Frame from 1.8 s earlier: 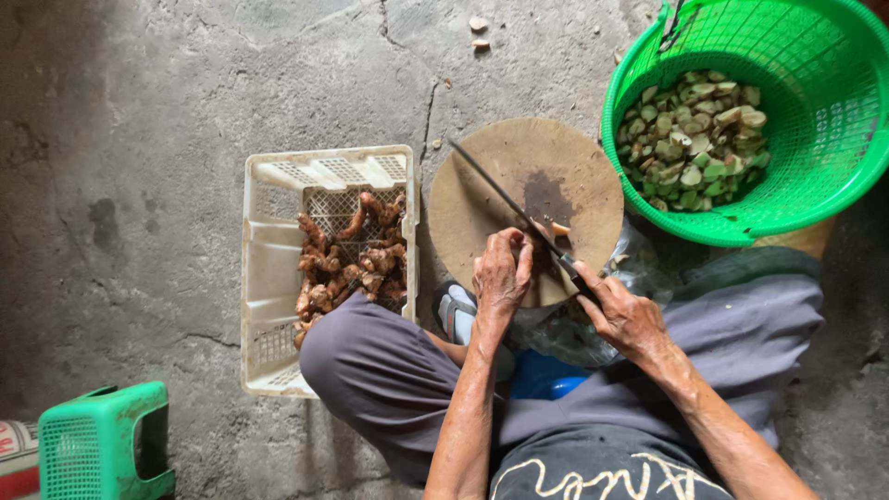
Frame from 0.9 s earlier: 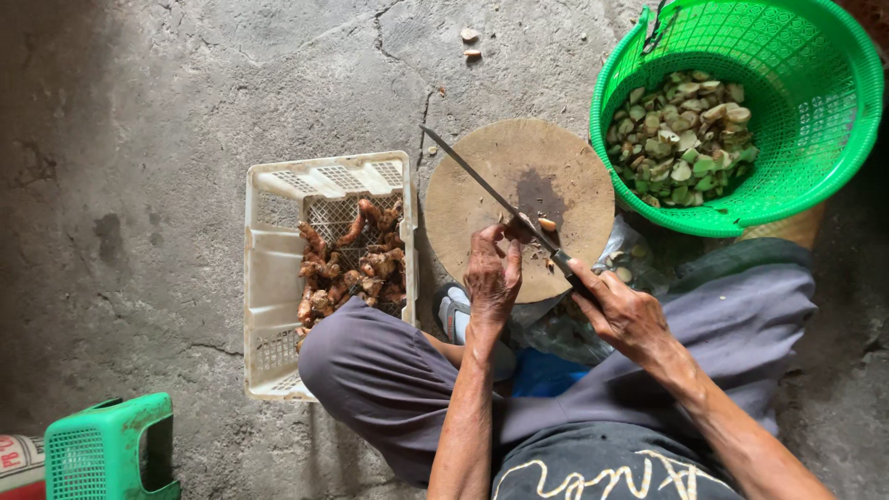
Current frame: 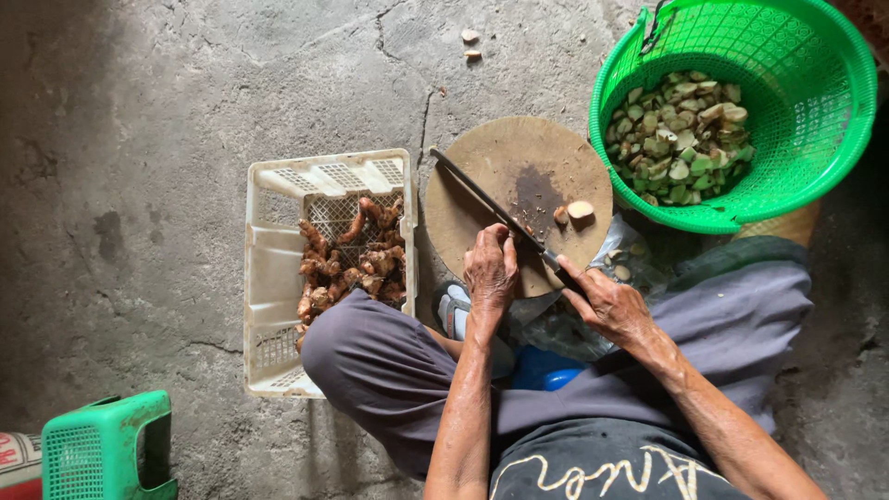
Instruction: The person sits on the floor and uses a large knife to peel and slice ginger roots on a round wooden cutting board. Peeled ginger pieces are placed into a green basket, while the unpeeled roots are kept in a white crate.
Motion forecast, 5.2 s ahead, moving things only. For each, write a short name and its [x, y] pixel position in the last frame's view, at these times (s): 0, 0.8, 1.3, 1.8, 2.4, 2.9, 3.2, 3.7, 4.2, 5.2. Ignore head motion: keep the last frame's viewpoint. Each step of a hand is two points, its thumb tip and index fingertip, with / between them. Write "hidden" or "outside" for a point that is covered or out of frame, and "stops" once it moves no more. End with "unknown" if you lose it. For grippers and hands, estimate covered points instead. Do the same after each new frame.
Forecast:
large knife with black handle: [508, 222] [511, 175] [519, 186] [509, 184] [533, 219] [605, 229] [538, 218] stops
small ginger chunk: [506, 239] [520, 226] [526, 225] [526, 231] [541, 289] hidden hidden hidden hidden hidden
clear plastic bag of peelings: [575, 317] [575, 317] [575, 317] [575, 317] [575, 317] [598, 301] [615, 297] [614, 300] stops
left hand: [509, 239]/[503, 228] [518, 238]/[509, 225] [507, 230]/[504, 217] [516, 233]/[509, 233] [534, 288]/[526, 290] [578, 347]/[570, 333] [569, 332]/[569, 328] [571, 345]/[570, 340] stops
right hand: [567, 297]/[562, 257] [584, 287]/[588, 245] [583, 286]/[586, 242] [572, 291]/[575, 247] [597, 301]/[596, 261] [640, 282]/[652, 237] [603, 284]/[608, 258] [639, 275]/[641, 269] [639, 290]/[640, 287] [644, 262]/[646, 244]

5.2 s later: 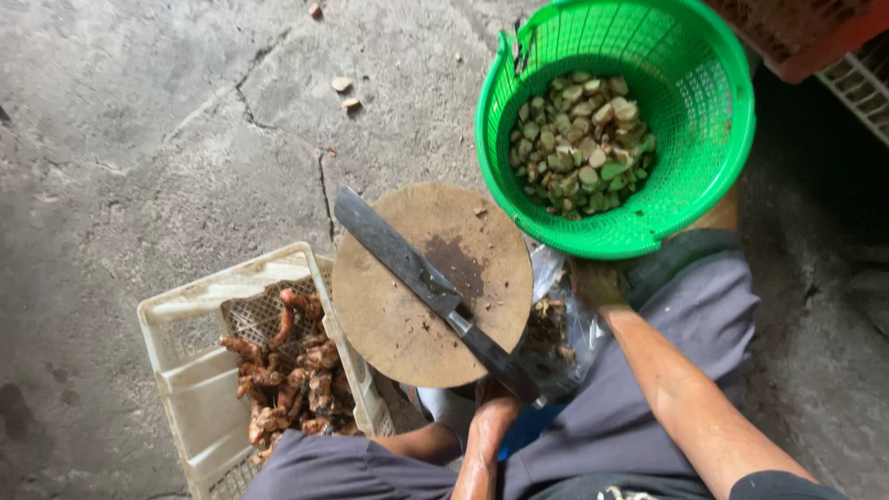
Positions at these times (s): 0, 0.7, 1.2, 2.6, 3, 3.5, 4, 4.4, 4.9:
large knife with black handle: [435, 292] [435, 292] [435, 292] [493, 235] [504, 243] [487, 224] [455, 245] [471, 257] [474, 258]
long branched ginger root: [289, 310] [289, 310] [289, 310] [289, 310] [289, 310] [256, 346] [425, 312] [431, 292] [417, 281]
clear plastic bag of peelings: [553, 328] [562, 325] [559, 319] [527, 344] stops
left hand: [525, 373]/[519, 369] [518, 372]/[515, 374] [516, 370]/[514, 368] [349, 420]/[360, 422] [306, 331]/[297, 328] [244, 372]/[262, 368] [401, 354]/[395, 341] [367, 286]/[344, 270] [439, 318]/[415, 280]
right hand: [569, 270]/[567, 250] [585, 271]/[577, 260] [610, 263]/[592, 250] [553, 298]/[540, 263] [556, 317]/[540, 287] [554, 302]/[549, 255] [529, 319]/[525, 270] [541, 338]/[540, 288] [543, 339]/[543, 292]

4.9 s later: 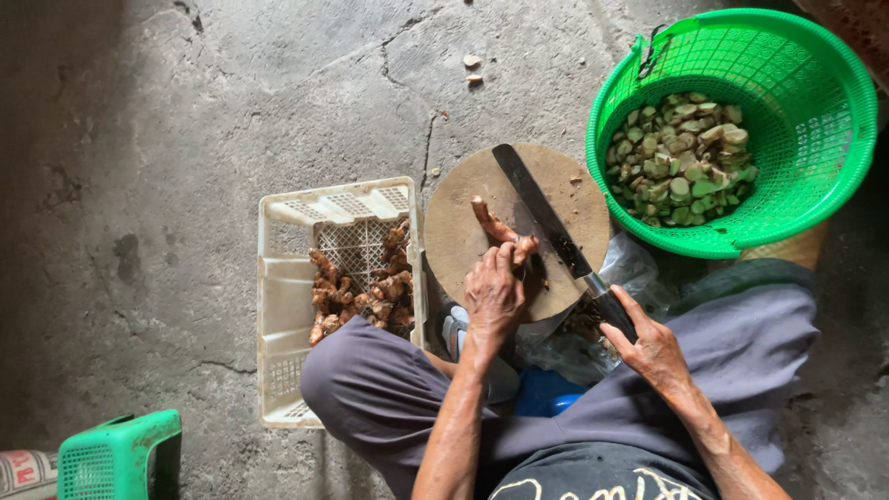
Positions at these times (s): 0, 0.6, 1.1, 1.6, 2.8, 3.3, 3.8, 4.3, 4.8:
large knife with black handle: [560, 239] [540, 224] [536, 217] [542, 236] [536, 198] [548, 238] [530, 235] [521, 237] [527, 230]
long branched ginger root: [507, 240] [519, 269] [516, 260] stops
left hand: [514, 280]/[506, 239] [519, 302]/[492, 260] [495, 287]/[481, 264] [499, 280]/[484, 271] [505, 278]/[491, 270] [509, 281]/[495, 273] [513, 281]/[499, 271] [514, 286]/[501, 279] [515, 281]/[503, 272]
right hand: [604, 328]/[617, 284] [593, 314]/[604, 269] [594, 315]/[604, 273] [592, 316]/[600, 272] [597, 316]/[606, 274] [596, 312]/[597, 271] [582, 314]/[583, 272] [580, 316]/[578, 273] [590, 317]/[590, 271]

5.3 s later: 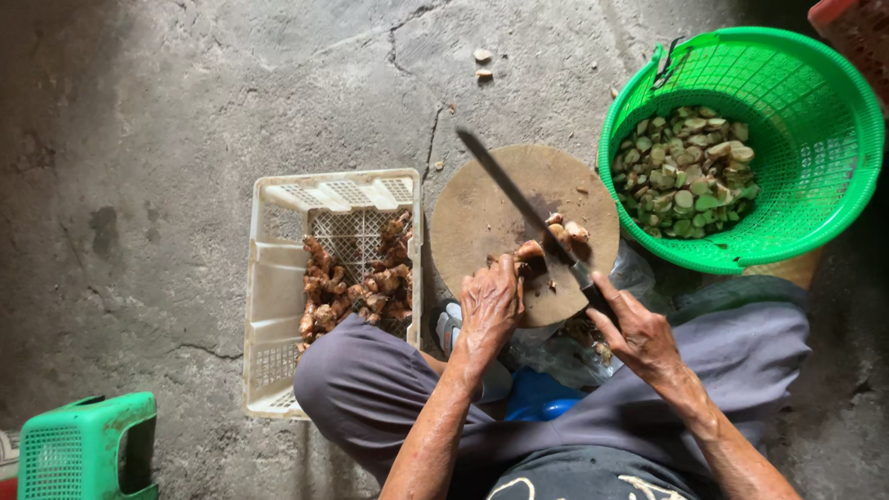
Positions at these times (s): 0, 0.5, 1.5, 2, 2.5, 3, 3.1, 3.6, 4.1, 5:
large knife with black handle: [535, 219] [526, 216] [526, 202] [526, 202] [542, 195] [562, 231] [642, 226] [562, 236] [561, 244] [560, 250]
left hand: [520, 276]/[510, 268] [521, 276]/[516, 272] [526, 282]/[521, 270] [523, 288]/[523, 269] [532, 285]/[523, 268] [525, 285]/[518, 270] [519, 279]/[508, 265] [494, 257]/[501, 261] [503, 266]/[480, 250] [522, 271]/[516, 264]
right hand: [593, 316]/[600, 271] [590, 315]/[595, 270] [589, 316]/[597, 273] [591, 319]/[598, 276] [596, 316]/[607, 273] [626, 320]/[628, 278] [672, 304]/[689, 262] [615, 324]/[625, 280] [612, 326]/[619, 280] [607, 331]/[617, 285]

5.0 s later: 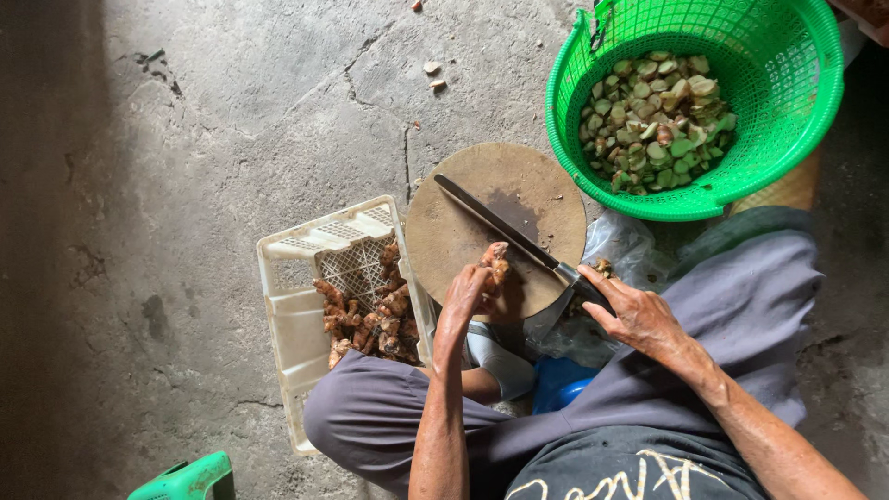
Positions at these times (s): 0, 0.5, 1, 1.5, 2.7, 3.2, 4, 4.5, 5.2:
large knife with black handle: [521, 243] [492, 232] [490, 221] [528, 216] [541, 228] [510, 223] [497, 225] [500, 188] [522, 240]
long branched ginger root: [493, 262] [500, 259] [507, 255] [460, 249] [486, 242] [505, 256] [499, 260] stops
left hand: [490, 273]/[487, 267] [506, 268]/[488, 256] [514, 263]/[497, 261] [442, 246]/[454, 240] [496, 251]/[486, 234] [499, 274]/[483, 245] [488, 272]/[473, 258] [484, 274]/[471, 263] [492, 281]/[476, 273]
right hand: [588, 310]/[584, 263] [556, 301]/[548, 259] [559, 303]/[556, 258] [594, 300]/[599, 253] [609, 320]/[616, 271] [571, 299]/[571, 255] [571, 287]/[552, 254] [575, 281]/[575, 236] [598, 310]/[587, 266]

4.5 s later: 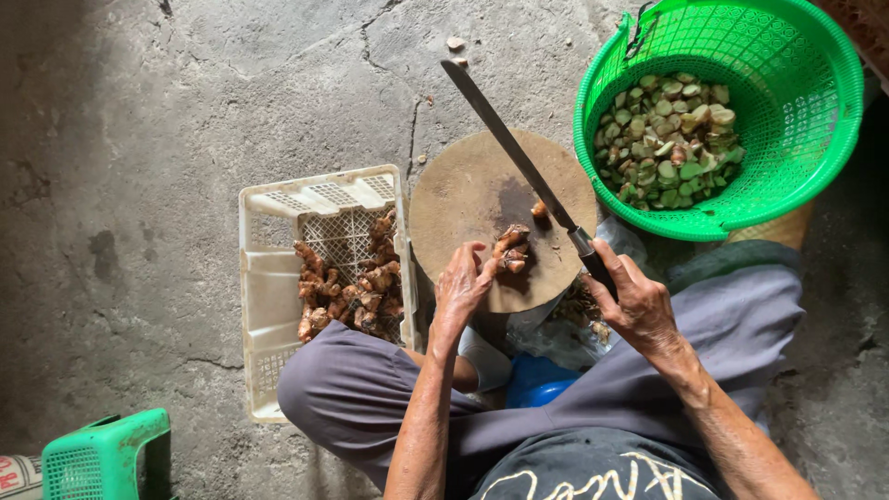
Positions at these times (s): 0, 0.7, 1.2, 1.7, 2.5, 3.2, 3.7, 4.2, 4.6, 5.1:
large knife with black handle: [532, 176] [539, 234] [562, 205] [535, 214] [524, 185] [545, 214] [626, 191] [527, 231] [493, 201] [490, 178]
long branched ginger root: [510, 250] [505, 253] [522, 243] [518, 248] [520, 246] [491, 245] [489, 240] [485, 242] [498, 237] [499, 237]
left hand: [493, 261]/[480, 249] [499, 269]/[484, 259] [511, 257]/[500, 241] [506, 261]/[495, 246] [511, 264]/[497, 253] [469, 241]/[464, 216] [608, 278]/[599, 243] [471, 256]/[460, 234] [491, 256]/[481, 236] [496, 254]/[484, 236]
right hand: [588, 282]/[600, 237] [601, 314]/[600, 269] [619, 306]/[632, 258] [585, 295]/[593, 249] [581, 287]/[592, 243] [592, 296]/[603, 248] [664, 307]/[687, 257] [580, 311]/[584, 266] [557, 292]/[555, 251] [563, 290]/[567, 250]

